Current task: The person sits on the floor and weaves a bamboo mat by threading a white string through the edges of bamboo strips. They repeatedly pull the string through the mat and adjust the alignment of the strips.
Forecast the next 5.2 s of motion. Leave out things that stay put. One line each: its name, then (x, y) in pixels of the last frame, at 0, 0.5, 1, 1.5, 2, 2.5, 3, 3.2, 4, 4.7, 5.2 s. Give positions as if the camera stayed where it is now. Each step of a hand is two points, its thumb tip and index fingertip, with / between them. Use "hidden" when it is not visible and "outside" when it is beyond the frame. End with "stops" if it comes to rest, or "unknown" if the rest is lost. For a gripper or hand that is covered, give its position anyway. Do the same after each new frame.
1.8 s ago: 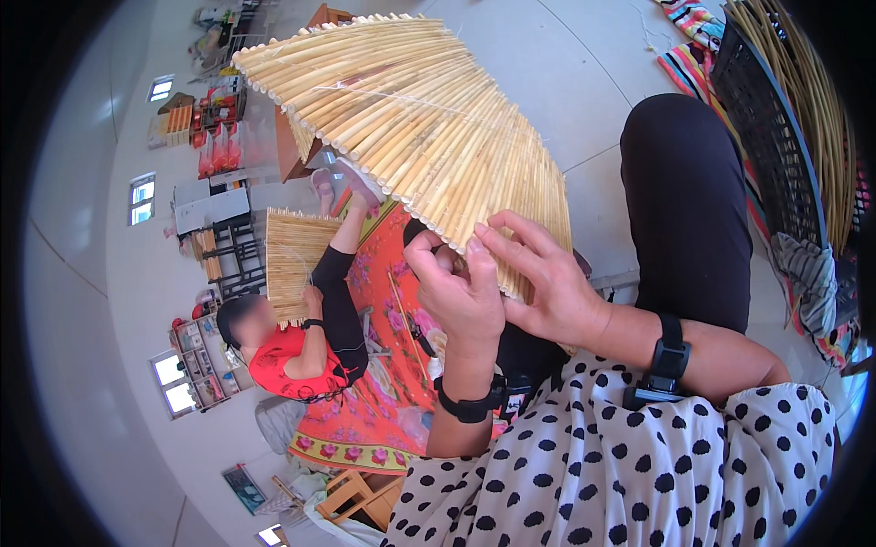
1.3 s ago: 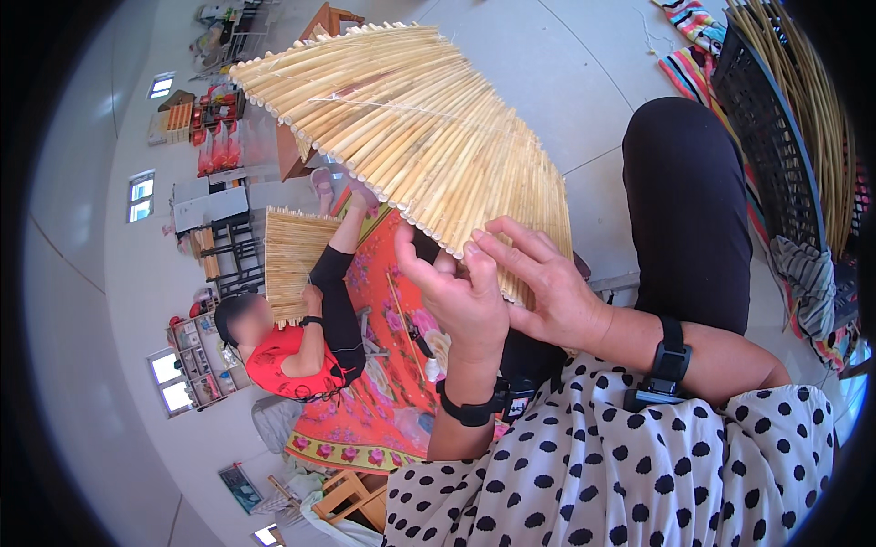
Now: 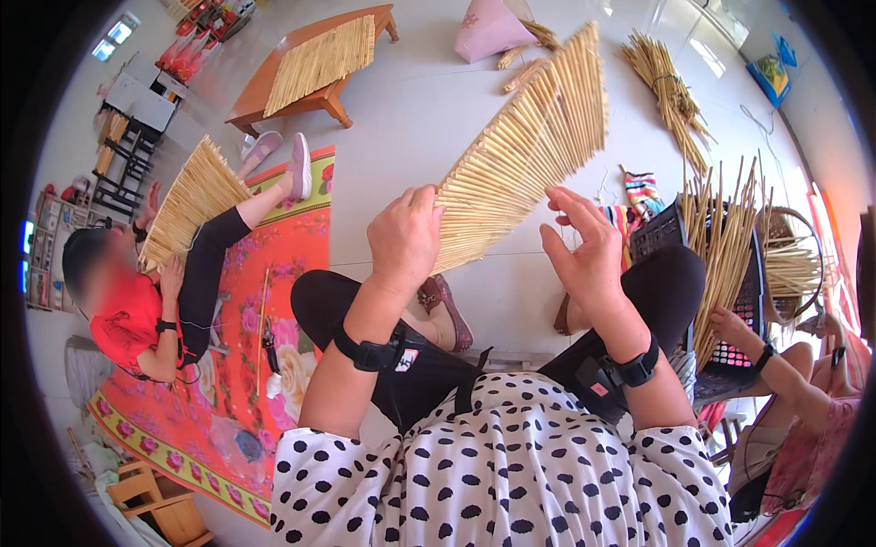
bamboo strip mat: (520, 157) (488, 218) (446, 219) (491, 238) (517, 220) (478, 192) (506, 214) (491, 205) (482, 208) (469, 204) (458, 209)
metal sewing needle: (493, 278) (493, 278) (493, 278) (493, 278) (493, 278) (493, 278) (493, 278) (493, 278) (467, 279) (467, 271) (467, 266)
left hand: (442, 208)/(435, 194) (442, 197)/(447, 176) (464, 184)/(447, 161) (527, 212)/(535, 178) (508, 208)/(503, 223) (523, 279)/(508, 284) (440, 317)/(416, 321) (474, 261)/(455, 272) (481, 308)/(448, 306) (510, 270)/(493, 275) (478, 277)/(459, 277)
right hand: (546, 230)/(548, 188) (493, 195)/(494, 169) (514, 214)/(531, 190) (537, 248)/(554, 238) (558, 254)/(572, 256) (532, 263)/(547, 275) (555, 243)/(570, 259) (543, 250)/(559, 263) (527, 255)/(542, 270) (515, 256)/(532, 269) (501, 260)/(520, 271)

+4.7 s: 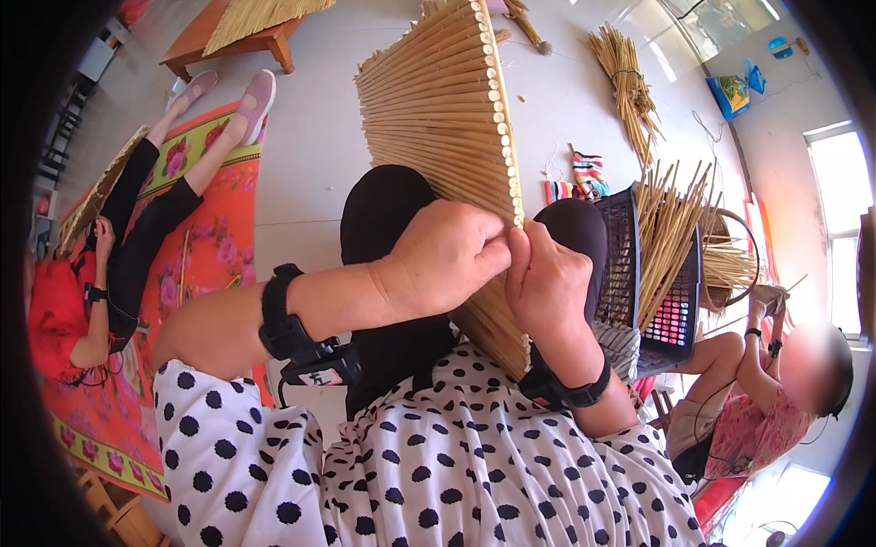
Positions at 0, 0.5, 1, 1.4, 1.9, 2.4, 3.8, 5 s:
bamboo strip mat: (456, 164) (447, 171) (453, 173) (460, 173) (465, 170) (464, 164) (495, 165) (433, 159)
white string: hidden hidden hidden hidden (477, 215) hidden (419, 286) hidden
metal sewing needle: (493, 248) (488, 242) (483, 240) (467, 225) (420, 210) hidden hidden hidden
left hand: (499, 242)/(478, 247) (461, 248)/(440, 247) (463, 244)/(437, 240) (460, 266)/(429, 268) (425, 206)/(422, 200) (493, 235)/(480, 211) (262, 406)/(244, 385) (376, 208)/(380, 210)
right hand: (505, 228)/(519, 243) (491, 231)/(507, 244) (498, 229)/(509, 240) (506, 221)/(519, 233) (511, 220)/(523, 232) (511, 223)/(524, 236) (499, 220)/(521, 240) (458, 285)/(484, 243)

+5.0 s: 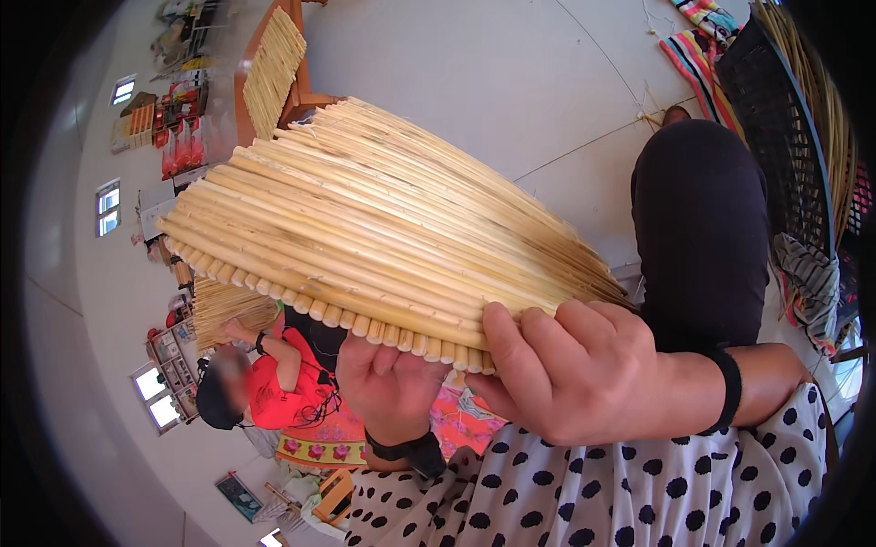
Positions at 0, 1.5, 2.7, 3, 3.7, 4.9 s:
bamboo strip mat: (390, 232) (356, 280) (371, 326) stops
white string: hidden hidden (279, 402) (425, 361) (490, 390) (442, 353)
metal sewing needle: hidden hidden (360, 463) (410, 435) (515, 363) (402, 364)
left hand: (366, 327)/(361, 338) (425, 333)/(447, 354) (231, 366)/(266, 402) (306, 259)/(302, 235) (532, 386)/(519, 371) (411, 387)/(407, 387)
right hand: (487, 365)/(502, 305) (460, 249)/(517, 265) (486, 422)/(448, 377) (499, 417)/(463, 389) (538, 411)/(386, 354) (540, 336)/(496, 311)

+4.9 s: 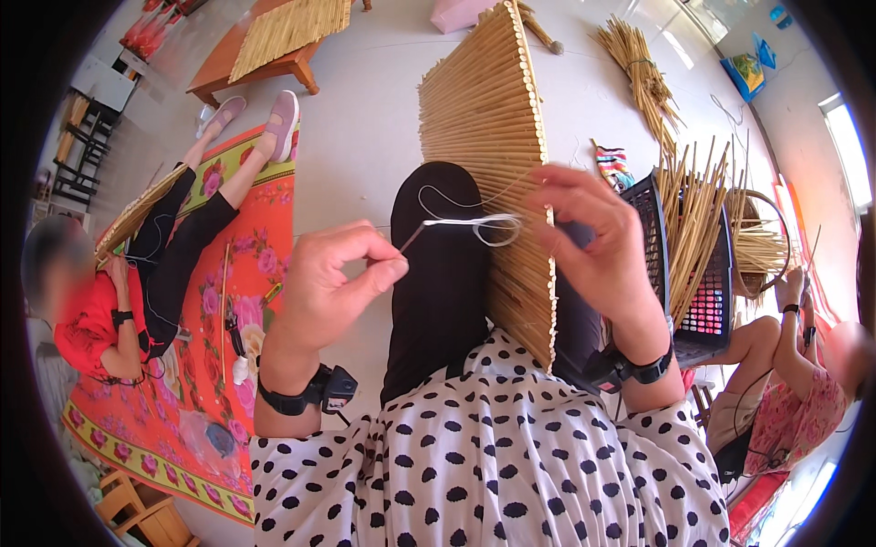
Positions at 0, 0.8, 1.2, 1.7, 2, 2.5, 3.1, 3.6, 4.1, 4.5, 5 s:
bamboo strip mat: (495, 164) (495, 164) (495, 164) (496, 155) (494, 143) (487, 138) (483, 139) (483, 138) (464, 131) (410, 145) (402, 153)
white string: (476, 223) (465, 239) (423, 253) (486, 182) (506, 179) (506, 182) (505, 185) (506, 185) (469, 199) (364, 233) hidden
metal sewing needle: (412, 238) (362, 185) (282, 197) (471, 176) (502, 189) (519, 198) (521, 206) (521, 206) (482, 219) (410, 258) hidden
left hand: (402, 267)/(395, 268) (343, 182)/(368, 171) (266, 192)/(288, 181) (459, 189)/(453, 195) (483, 193)/(480, 190) (481, 207)/(487, 193) (483, 214)/(483, 204) (482, 214)/(485, 203) (453, 223)/(465, 206) (385, 264)/(401, 247) (372, 273)/(371, 269)
right hand: (545, 226)/(539, 195) (480, 274)/(480, 260) (532, 246)/(528, 201) (539, 193)/(552, 181) (547, 197)/(556, 185) (553, 200)/(560, 189) (550, 204)/(557, 193) (548, 204)/(556, 193) (510, 216)/(522, 197) (456, 268)/(466, 224) (440, 281)/(451, 245)

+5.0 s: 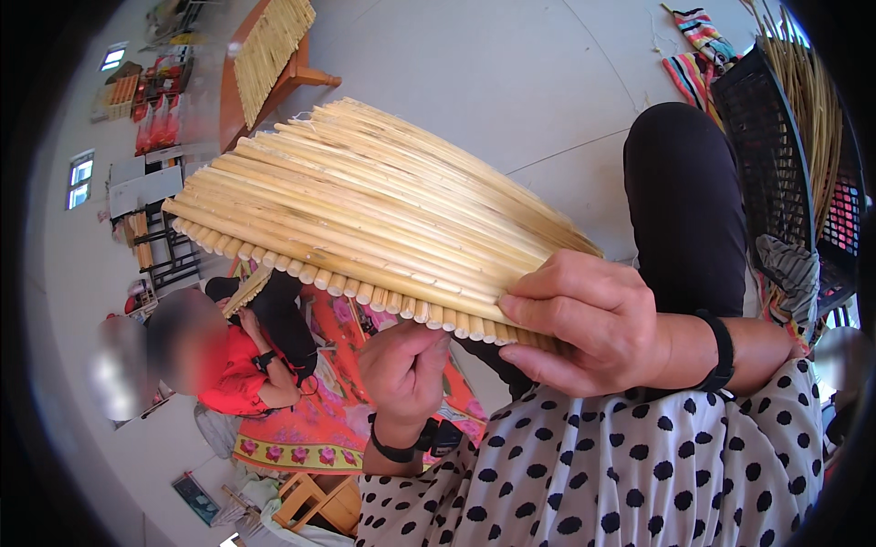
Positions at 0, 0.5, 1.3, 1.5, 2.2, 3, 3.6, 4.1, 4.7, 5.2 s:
bamboo strip mat: (383, 226) (396, 221) (408, 220) (405, 223) (409, 230) (415, 220) (407, 226) (476, 141) (672, 21) (747, 27)
metal sewing needle: hidden hidden hidden hidden (487, 291) (494, 274) (498, 264) (498, 264) hidden hidden
left hand: (442, 330)/(437, 329) (441, 326)/(438, 331) (442, 326)/(442, 310) (442, 328)/(434, 317) (439, 298)/(404, 292) (446, 268)/(390, 275) (366, 279)/(376, 231) (356, 212)/(348, 209) (620, 255)/(637, 244) (588, 280)/(578, 233)
right hand: (510, 348)/(510, 307) (516, 341)/(513, 304) (511, 348)/(511, 310) (513, 347)/(509, 304) (504, 338)/(498, 304) (516, 340)/(496, 304) (529, 321)/(501, 297) (579, 330)/(580, 259) (806, 164)/(789, 114) unknown

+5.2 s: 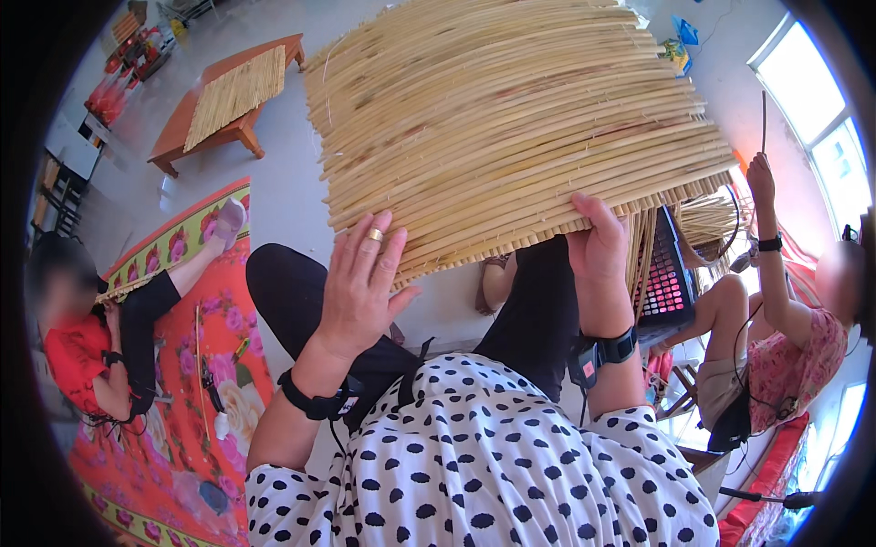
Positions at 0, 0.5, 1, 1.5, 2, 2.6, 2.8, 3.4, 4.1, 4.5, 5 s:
bamboo strip mat: (506, 130) (487, 178) (455, 225) (450, 219) (465, 230) (442, 222) (437, 211) (430, 216) (437, 231) (436, 206) (429, 165)
white string: hidden hidden hidden hidden hidden hidden hidden hidden (390, 184) (331, 222) (322, 262)
metal sewing needle: hidden hidden hidden (466, 213) hidden hidden hidden hidden (349, 186) (184, 237) hidden
left hand: (410, 290)/(404, 230) (466, 313)/(457, 277) (452, 262)/(449, 247) (470, 215)/(467, 216) (388, 189)/(397, 201) (458, 216)/(452, 236) (443, 220)/(436, 242) (415, 217)/(418, 243) (316, 176)/(345, 180) (166, 210)/(178, 197) (115, 263)/(125, 248)
right hand: (577, 195)/(588, 162) (517, 162)/(521, 165) (469, 181)/(489, 188) (465, 176)/(489, 187) (486, 179)/(508, 195) (455, 177)/(478, 193) (444, 178)/(466, 193) (431, 179)/(452, 191) (445, 176)/(471, 193) (459, 158)/(481, 172) (468, 166)/(492, 179)

